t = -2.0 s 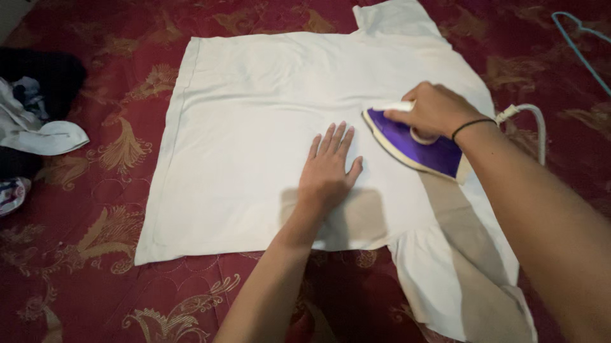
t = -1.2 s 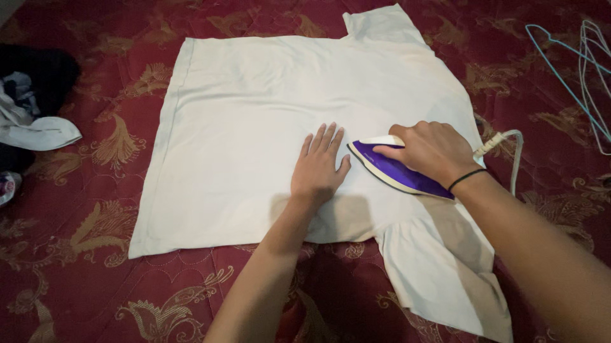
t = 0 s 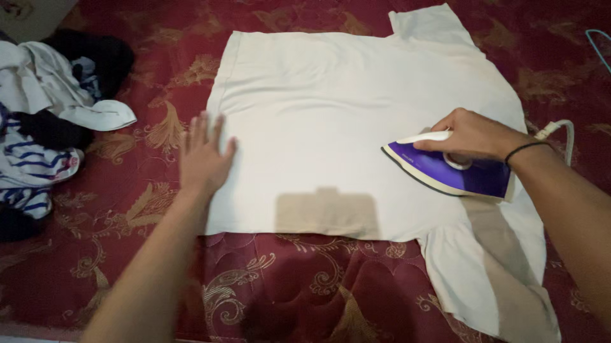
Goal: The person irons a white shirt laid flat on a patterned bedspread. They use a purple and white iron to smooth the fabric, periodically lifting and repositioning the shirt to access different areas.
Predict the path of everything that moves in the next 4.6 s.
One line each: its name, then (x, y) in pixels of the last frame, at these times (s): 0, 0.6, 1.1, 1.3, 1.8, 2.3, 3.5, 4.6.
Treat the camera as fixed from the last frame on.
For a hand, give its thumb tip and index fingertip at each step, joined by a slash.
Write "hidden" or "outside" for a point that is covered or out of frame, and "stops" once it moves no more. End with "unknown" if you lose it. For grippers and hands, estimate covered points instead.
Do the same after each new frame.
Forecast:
purple and white iron: (451, 168) (371, 170) (378, 179) (381, 188) (370, 169) (372, 148) (324, 138) (288, 147)
left hand: (234, 139)/(218, 111) (224, 146)/(207, 118) (260, 144)/(249, 116) (308, 150)/(305, 120) (319, 156)/(315, 126) (318, 156)/(312, 125) (230, 145)/(217, 116) (218, 115)/(220, 99)
right hand: (419, 149)/(431, 148) (341, 154)/(359, 146) (342, 166)/(361, 156) (347, 174)/(363, 163) (347, 143)/(371, 138) (350, 120)/(372, 122) (303, 113)/(329, 109) (262, 133)/(287, 126)

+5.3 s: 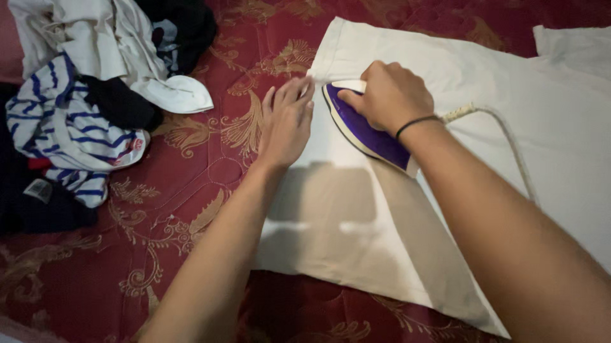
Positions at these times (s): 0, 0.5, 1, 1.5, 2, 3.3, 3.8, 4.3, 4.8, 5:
purple and white iron: (368, 129) (372, 154) (357, 156) (373, 152) (454, 202) (472, 199) (518, 237) (499, 183) (523, 207) (553, 231)
left hand: (310, 105)/(314, 84) (301, 118)/(307, 81) (307, 115)/(307, 85) (312, 121)/(315, 94) (333, 138)/(327, 105) (396, 175)/(394, 141) (422, 181)/(423, 147) (446, 187)/(445, 148) stops
right hand: (339, 96)/(367, 90) (335, 141)/(357, 138) (329, 135)/(353, 125) (350, 122)/(371, 117) (419, 175)/(438, 172) (446, 163)/(465, 156) (489, 205)/(507, 193) (483, 150)/(508, 149) (498, 171)/(517, 173) (518, 196)/(538, 202)

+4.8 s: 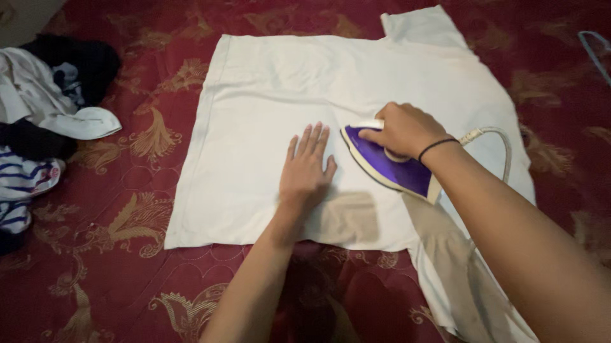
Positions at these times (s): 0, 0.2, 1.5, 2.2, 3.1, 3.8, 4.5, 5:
purple and white iron: (390, 162) (408, 176) (414, 165) (475, 201) outside outside outside outside
left hand: (331, 158)/(324, 126) (333, 157)/(324, 125) (349, 169)/(349, 137) (399, 176)/(394, 145) (407, 175)/(403, 147) (412, 179)/(408, 149) (406, 182)/(406, 153) (343, 194)/(329, 162)
right hand: (363, 137)/(382, 136) (376, 153)/(396, 155) (388, 138)/(405, 131) (437, 174)/(453, 164) (594, 127)/(601, 142) outside outside (428, 209)/(432, 178)

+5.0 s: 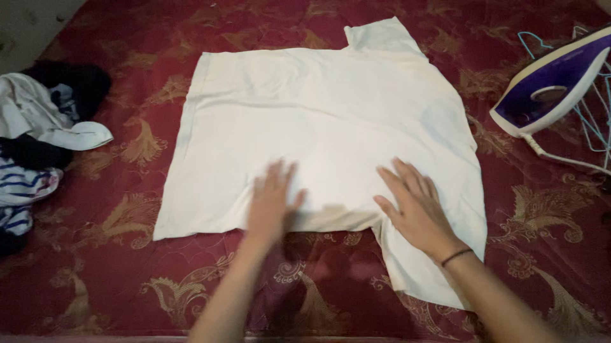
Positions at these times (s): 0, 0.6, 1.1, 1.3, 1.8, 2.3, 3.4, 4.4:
white T-shirt: (327, 141) (327, 141) (323, 145) (325, 152) (326, 177) (326, 177) (314, 171) (320, 176)
left hand: (305, 189)/(292, 161) (184, 223)/(161, 220) (165, 229)/(170, 234) (161, 243)/(159, 260) (151, 284)/(141, 301) (181, 121)/(187, 120) (179, 117)/(179, 118) (322, 164)/(322, 139)
right hand: (378, 196)/(382, 168) (468, 271)/(491, 273) (492, 258)/(485, 265) (489, 255)/(484, 263) (490, 250)/(486, 256) (446, 141)/(443, 134) (428, 104)/(422, 104) (336, 162)/(337, 136)

